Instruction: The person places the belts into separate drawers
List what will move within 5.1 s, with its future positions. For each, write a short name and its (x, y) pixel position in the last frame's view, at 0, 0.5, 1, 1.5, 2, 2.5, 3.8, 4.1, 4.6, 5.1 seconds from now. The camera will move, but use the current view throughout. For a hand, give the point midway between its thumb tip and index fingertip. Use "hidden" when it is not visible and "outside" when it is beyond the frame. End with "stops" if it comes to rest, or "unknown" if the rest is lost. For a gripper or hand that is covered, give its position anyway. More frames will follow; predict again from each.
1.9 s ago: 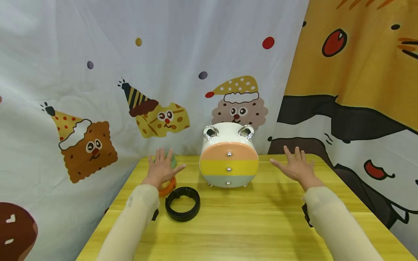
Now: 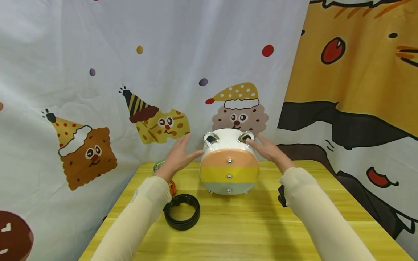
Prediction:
left hand: (197, 142) (207, 140) (214, 144) (220, 151) (228, 159) (231, 162) (231, 160) (231, 160) (231, 165) (232, 170)
right hand: (254, 136) (250, 137) (248, 138) (247, 144) stops

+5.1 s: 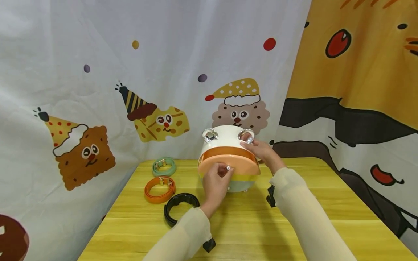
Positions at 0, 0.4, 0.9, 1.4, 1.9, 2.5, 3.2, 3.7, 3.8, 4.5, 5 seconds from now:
left hand: (232, 169) (232, 172) (233, 176) (233, 179) (228, 178) (199, 165) (167, 163) (152, 174) (150, 177) (149, 190) (152, 193)

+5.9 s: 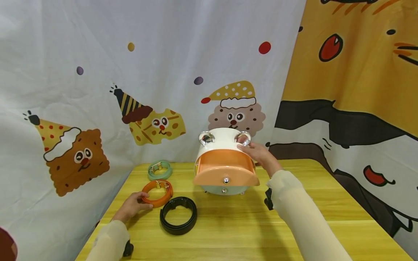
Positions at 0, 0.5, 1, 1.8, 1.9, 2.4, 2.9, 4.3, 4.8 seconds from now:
orange coiled belt: (157, 194) (158, 193) (155, 192) (160, 171) (162, 169) (176, 158) (197, 151) (227, 159) (226, 158)
left hand: (151, 204) (151, 204) (147, 201) (149, 179) (151, 177) (163, 167) (183, 158) (212, 160) (215, 161)

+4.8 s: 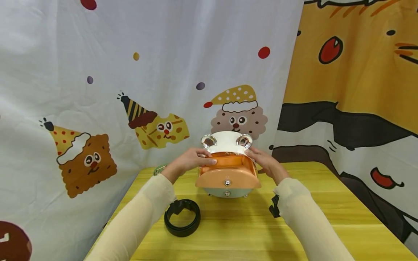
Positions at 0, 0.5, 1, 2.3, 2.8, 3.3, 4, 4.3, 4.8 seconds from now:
peach-orange drawer: (228, 173) (228, 173) (228, 173) (228, 173) (228, 173) (228, 173) (227, 170) (227, 168) (227, 165)
left hand: (216, 163) (217, 164) (213, 154) (213, 171) (221, 183) (227, 185) (229, 179) (229, 175) (229, 171)

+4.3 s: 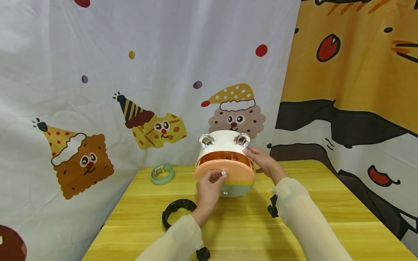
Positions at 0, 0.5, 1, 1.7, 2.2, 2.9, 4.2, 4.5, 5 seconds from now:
yellow drawer: (236, 183) (236, 183) (236, 183) (236, 183) (236, 183) (236, 183) (223, 176) (224, 178) (224, 180)
left hand: (226, 175) (227, 170) (227, 167) (226, 164) (224, 168) (225, 176) (227, 180) (228, 182) (228, 186)

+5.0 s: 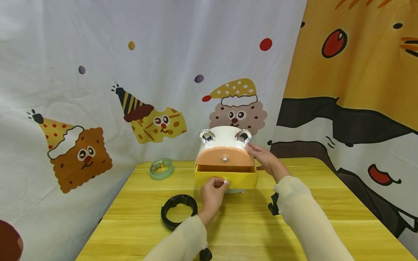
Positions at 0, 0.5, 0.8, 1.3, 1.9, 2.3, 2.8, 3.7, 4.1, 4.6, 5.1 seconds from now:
left hand: (229, 183) (229, 186) (229, 188) (229, 191) (230, 195) (229, 195) (215, 197) (170, 193) (165, 201) (167, 211) (169, 215)

